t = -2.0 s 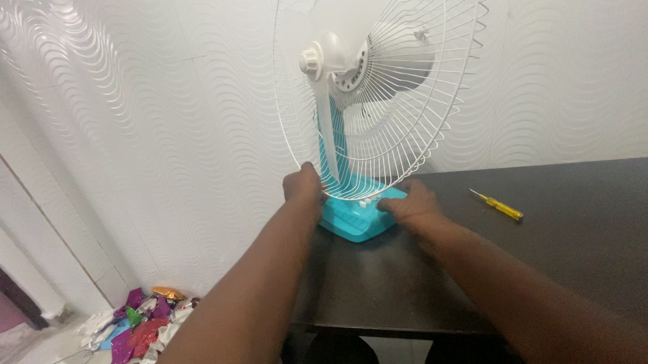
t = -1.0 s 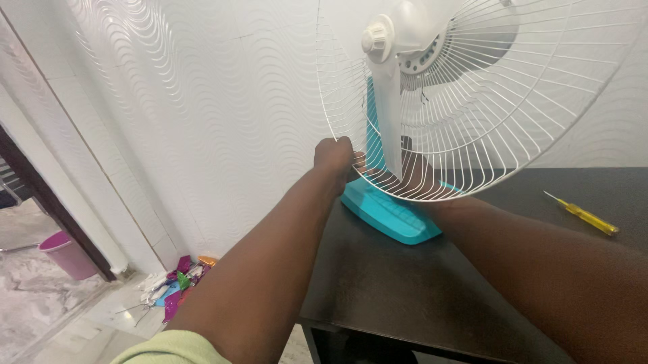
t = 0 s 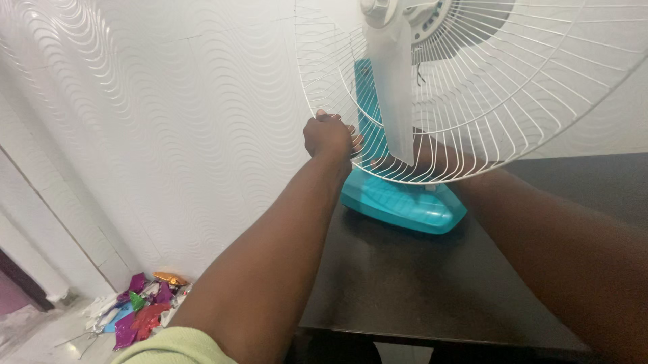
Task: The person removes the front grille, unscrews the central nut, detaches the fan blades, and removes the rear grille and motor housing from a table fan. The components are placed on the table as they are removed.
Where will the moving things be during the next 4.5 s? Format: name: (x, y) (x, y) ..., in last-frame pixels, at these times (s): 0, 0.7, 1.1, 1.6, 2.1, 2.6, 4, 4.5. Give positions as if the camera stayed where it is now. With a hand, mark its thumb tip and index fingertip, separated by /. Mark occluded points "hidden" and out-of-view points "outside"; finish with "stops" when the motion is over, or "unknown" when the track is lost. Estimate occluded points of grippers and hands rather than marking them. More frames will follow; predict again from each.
teal table fan with white wire grille: (400, 96) (392, 99) (404, 105) (409, 135) (418, 151) (425, 150) (433, 150) (427, 156)
white central nut: (376, 7) (363, 10) (323, 36) (345, 106) (361, 127) (369, 123) (383, 115) (372, 118)
translucent white fan blades: (388, 25) (379, 27) (339, 41) (354, 97) (366, 118) (370, 117) (382, 122) (372, 127)
left hand: (321, 113)/(340, 120) (324, 137)/(348, 147) (376, 158)/(383, 167) (448, 189)/(454, 201) (473, 194)/(487, 205) (491, 205)/(516, 226) (280, 187)/(298, 197) (277, 200)/(298, 210)
right hand: (386, 151)/(400, 126) (367, 161)/(377, 129) (405, 149)/(410, 114) (477, 175)/(470, 140) (488, 186)/(477, 150) (502, 186)/(478, 137) (528, 183)/(510, 139) (514, 178)/(500, 144)

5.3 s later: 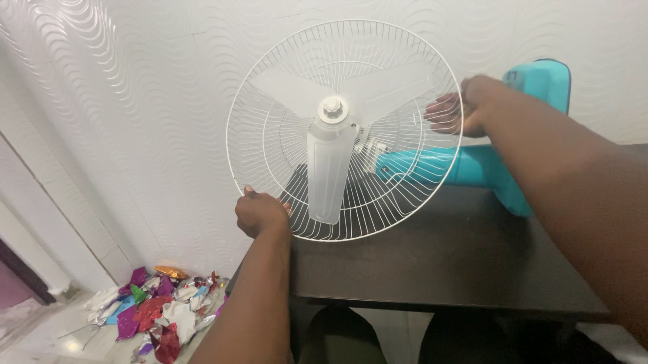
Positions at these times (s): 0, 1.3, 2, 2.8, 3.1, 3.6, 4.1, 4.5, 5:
yellow screwdriver: hidden hidden hidden (412, 101) (412, 121) (396, 142) (385, 143) stops
white central nut: (332, 107) (336, 110) (333, 113) (345, 119) (341, 117) (349, 115) stops
translucent white fan blades: (332, 117) (335, 120) (332, 123) (347, 130) stops
left hand: (245, 187)/(268, 200) (249, 190)/(269, 204) (248, 190)/(264, 206) (263, 193)/(270, 202) (255, 184)/(270, 199) (269, 151)/(247, 138) (340, 153)/(331, 158) (339, 155)/(330, 164) (341, 156)/(330, 164)
right hand: (462, 89)/(437, 102) (603, 90)/(598, 108) (560, 175)/(569, 177) (418, 103)/(428, 116) (406, 121)/(420, 131) (394, 148)/(412, 152) (382, 150)/(403, 157) stops

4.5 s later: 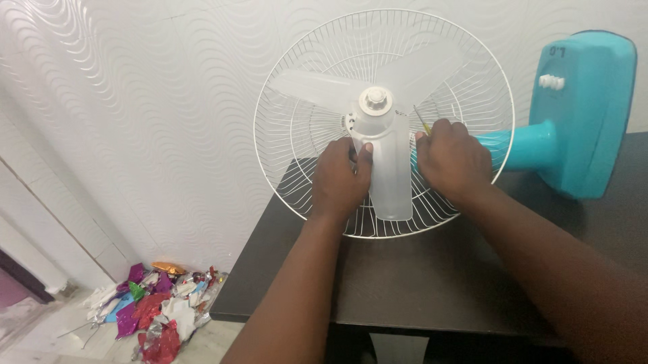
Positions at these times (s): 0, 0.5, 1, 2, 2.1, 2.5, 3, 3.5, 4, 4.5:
yellow screwdriver: (426, 128) (425, 130) (433, 140) (420, 136) (420, 134) (418, 136) hidden hidden hidden (428, 151)
translucent white fan blades: (376, 112) (376, 114) (378, 116) (379, 112) (378, 110) (385, 109) (391, 109) stops
left hand: (369, 146)/(357, 156) (371, 147)/(357, 157) (368, 148)/(360, 150) (357, 144)/(345, 137) (356, 144)/(343, 135) (370, 117)/(349, 94) (391, 101)/(381, 85) (393, 100)/(378, 90) (397, 99)/(375, 93) (399, 100)/(377, 90)
right hand: (419, 136)/(437, 141) (418, 137)/(435, 144) (418, 138)/(439, 135) (419, 143)/(429, 149) (417, 141)/(427, 146) (415, 144)/(426, 148) (418, 150)/(426, 151) (423, 147)/(427, 151) (425, 143)/(429, 147) (407, 152)/(418, 152)

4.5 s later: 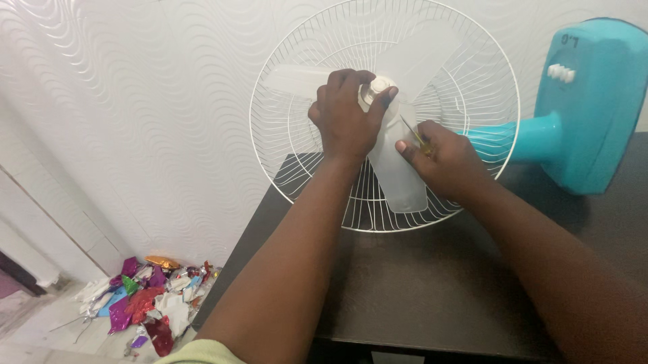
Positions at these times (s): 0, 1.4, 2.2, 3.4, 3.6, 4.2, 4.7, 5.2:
yellow screwdriver: (423, 145) (411, 166) (404, 186) (426, 209) stops
left hand: (393, 92)/(371, 81) (381, 90)/(363, 79) (383, 92)/(364, 78) (383, 94)/(363, 81) (384, 94)/(364, 79) (378, 93)/(373, 77) (391, 89)/(360, 80) (387, 92)/(367, 82)
right hand: (401, 145)/(413, 146) (408, 135)/(402, 158) (394, 147)/(399, 167) (389, 114)/(389, 126) (379, 121)/(375, 124) (378, 139)/(374, 108) (383, 139)/(380, 108) (383, 136)/(377, 109)

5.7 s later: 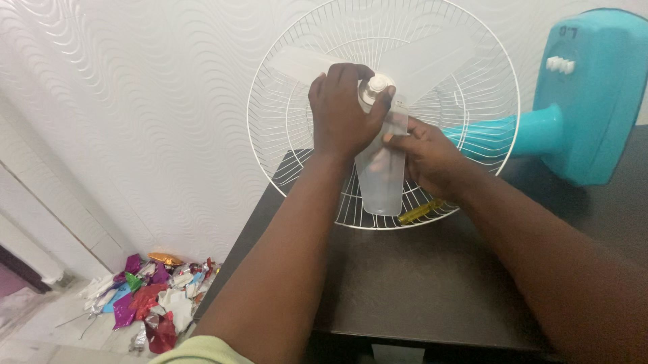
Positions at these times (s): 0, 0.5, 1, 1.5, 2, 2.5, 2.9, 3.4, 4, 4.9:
left hand: (388, 89)/(368, 75) (389, 88)/(373, 77) (393, 96)/(370, 71) (381, 94)/(375, 69) (395, 104)/(368, 70) (393, 106)/(371, 68) (391, 103)/(374, 65) (391, 105)/(373, 85) stops

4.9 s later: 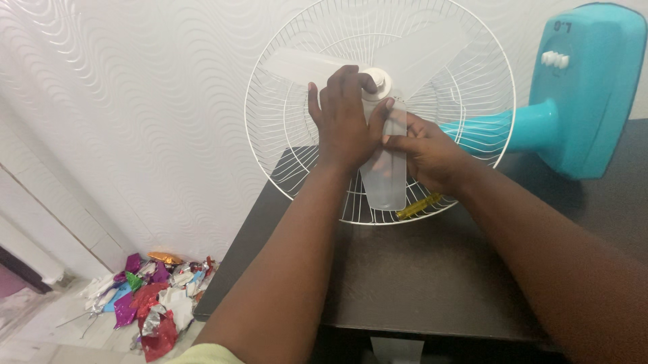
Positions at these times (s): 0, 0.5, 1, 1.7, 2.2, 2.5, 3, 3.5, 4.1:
left hand: (388, 102)/(371, 84) (363, 113)/(338, 99) (356, 119)/(347, 107) (357, 123)/(361, 98) (358, 120)/(354, 90) (356, 121)/(354, 89) (358, 121)/(361, 92) (367, 126)/(363, 85) (372, 124)/(361, 82)
right hand: (380, 136)/(372, 116) (383, 137)/(377, 113) (383, 140)/(377, 126) (398, 136)/(400, 80) (397, 142)/(395, 84) (397, 146)/(399, 85) (393, 148)/(391, 83) stops

